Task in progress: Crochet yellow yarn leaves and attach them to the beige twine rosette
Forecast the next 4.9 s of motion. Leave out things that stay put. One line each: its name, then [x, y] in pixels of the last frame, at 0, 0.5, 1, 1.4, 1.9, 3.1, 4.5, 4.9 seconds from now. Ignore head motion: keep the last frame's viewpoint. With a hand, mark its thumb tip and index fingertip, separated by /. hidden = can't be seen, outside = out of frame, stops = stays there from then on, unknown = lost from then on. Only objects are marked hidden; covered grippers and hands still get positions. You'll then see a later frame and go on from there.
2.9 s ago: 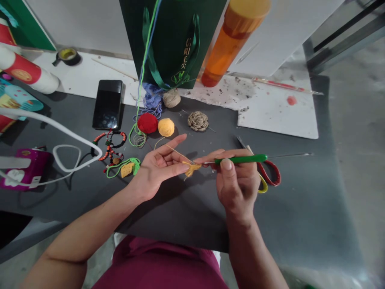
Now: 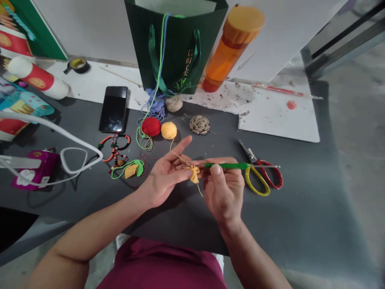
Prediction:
green-handled crochet hook: [229, 166] [213, 194] [242, 171] [240, 162] [213, 194] [229, 170] [217, 167] [224, 165]
left hand: [196, 171]/[194, 141] [195, 167]/[188, 138] [193, 168]/[189, 140] [194, 169]/[191, 143] [194, 168]/[185, 138] [197, 172]/[189, 140] [200, 176]/[189, 139] [193, 166]/[191, 145]
right hand: [214, 164]/[209, 162] [195, 175]/[192, 171] [221, 167]/[218, 166] [228, 161]/[220, 163] [194, 175]/[192, 171] [209, 169]/[206, 166] [203, 165]/[199, 163] [209, 163]/[204, 162]

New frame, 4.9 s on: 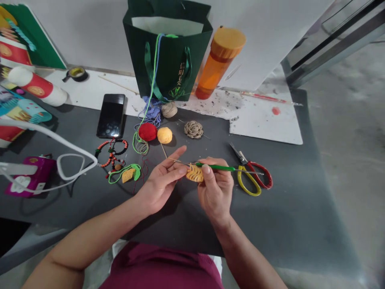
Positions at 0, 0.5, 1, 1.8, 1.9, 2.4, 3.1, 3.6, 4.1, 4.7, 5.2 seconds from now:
green-handled crochet hook: [215, 167] [204, 192] [207, 191] [224, 160] [226, 160] [230, 161] [234, 170] [219, 191] [210, 194] [235, 173] [218, 170]
yellow crocheted leaf in progress: [194, 173] [186, 179] [188, 179] [191, 174] [190, 175] [189, 175] [188, 173] [186, 169] [186, 172] [187, 171] [189, 174]
left hand: [187, 168]/[186, 149] [189, 171]/[179, 142] [190, 174]/[180, 142] [190, 172]/[184, 142] [190, 171]/[185, 142] [188, 169]/[184, 143] [190, 170]/[182, 143] [188, 166]/[176, 140] [186, 167]/[180, 140] [186, 166]/[184, 146] [189, 169]/[185, 145]
right hand: [202, 165]/[198, 164] [187, 175]/[184, 172] [188, 176]/[188, 172] [215, 161]/[209, 160] [217, 160]/[211, 160] [218, 162]/[211, 161] [215, 170]/[208, 167] [195, 178]/[191, 168] [188, 178]/[190, 172] [218, 171]/[212, 167] [201, 169]/[199, 166]

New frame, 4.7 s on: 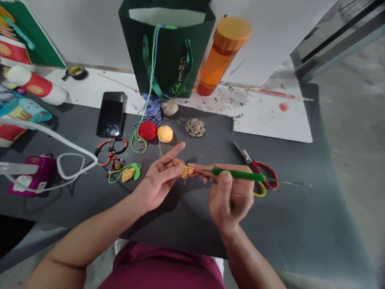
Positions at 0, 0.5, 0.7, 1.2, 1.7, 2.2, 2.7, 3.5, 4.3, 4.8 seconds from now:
green-handled crochet hook: [238, 174] [220, 171] [212, 193] [238, 171] [221, 175] [228, 176] [228, 166] [233, 177] [208, 166] [201, 160]
yellow crocheted leaf in progress: [187, 172] [189, 174] [189, 176] [189, 175] [190, 177] [188, 177] [188, 181] [184, 181] [191, 175] [183, 177]
left hand: [186, 167]/[184, 145] [189, 170]/[185, 144] [188, 170]/[186, 145] [187, 171]/[190, 148] [190, 171]/[187, 148] [187, 171]/[186, 145] [189, 172]/[190, 148] [188, 171]/[186, 145] [193, 177]/[184, 142] [183, 165]/[177, 139]
right hand: [220, 171]/[213, 168] [202, 170]/[199, 166] [191, 177]/[190, 173] [224, 169]/[215, 168] [202, 173]/[198, 170] [210, 172]/[205, 168] [216, 167]/[209, 167] [214, 173]/[207, 169] [197, 164]/[191, 163] [189, 168]/[184, 156]

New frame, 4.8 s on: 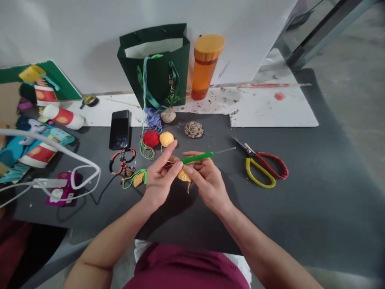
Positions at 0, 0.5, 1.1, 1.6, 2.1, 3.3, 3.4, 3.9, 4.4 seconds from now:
green-handled crochet hook: [198, 157] [190, 153] [208, 166] [206, 174] [209, 158] [221, 155] [223, 154] [230, 156] [232, 165]
yellow crocheted leaf in progress: [184, 174] [178, 166] [189, 173] [189, 174] [193, 178] [190, 174] [189, 174] [189, 174] [186, 171]
left hand: [182, 163]/[176, 142] [176, 159]/[169, 139] [190, 171]/[184, 142] [189, 171]/[181, 140] [192, 176]/[188, 146] [187, 171]/[175, 134] stops
right hand: [187, 165]/[184, 156] [183, 172]/[186, 173] [194, 165]/[197, 163] [192, 170]/[195, 170] [201, 161]/[200, 161] [212, 157]/[211, 156] [214, 156]/[212, 157] [216, 159]/[216, 160] [213, 166]/[213, 166]

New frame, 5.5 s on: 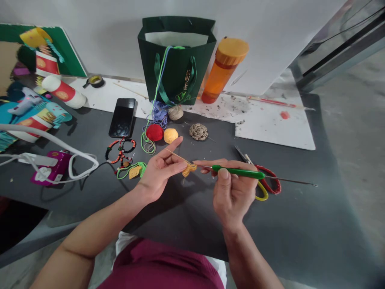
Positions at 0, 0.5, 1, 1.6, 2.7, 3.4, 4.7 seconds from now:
green-handled crochet hook: [238, 172] [237, 173] [228, 190] [205, 192] [221, 170] [236, 172] [231, 163]
yellow crocheted leaf in progress: [189, 169] [189, 170] [189, 170] [189, 172] [191, 174] [191, 174] [185, 178]
left hand: [189, 163]/[183, 137] [189, 163]/[184, 137] [191, 165]/[181, 134] [192, 166]/[184, 138] [192, 169]/[190, 142] [192, 168]/[187, 141] [191, 172]/[195, 150]
right hand: [220, 169]/[222, 169] [220, 170]/[220, 171] [208, 179]/[205, 178] [194, 177]/[189, 176] [204, 169]/[204, 168] [221, 169]/[219, 169] [222, 162]/[214, 165]

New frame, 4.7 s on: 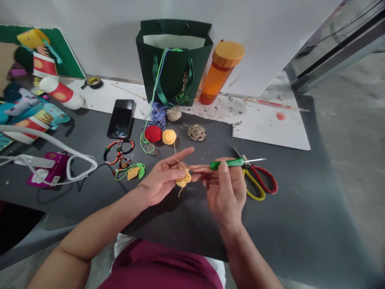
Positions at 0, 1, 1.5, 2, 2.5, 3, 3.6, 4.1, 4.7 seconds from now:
green-handled crochet hook: [228, 164] [216, 165] [216, 168] [217, 169] [216, 168] [211, 182] [226, 161] [231, 162] [226, 181]
yellow crocheted leaf in progress: [183, 178] [192, 173] [192, 175] [194, 175] [193, 176] [191, 175] [191, 176] [189, 175] [187, 172]
left hand: [189, 172]/[193, 150] [194, 174]/[172, 137] [193, 174]/[171, 136] [191, 173]/[176, 137] [189, 168]/[180, 139] [191, 171]/[181, 140] [190, 170]/[184, 140] [189, 170]/[181, 137] [190, 169]/[180, 136]
right hand: [219, 163]/[212, 165] [201, 164]/[206, 164] [198, 167]/[203, 166] [199, 168]/[203, 166] [198, 167]/[202, 166] [193, 174]/[198, 175] [213, 162]/[213, 162] [217, 164]/[217, 163] [205, 174]/[203, 175]

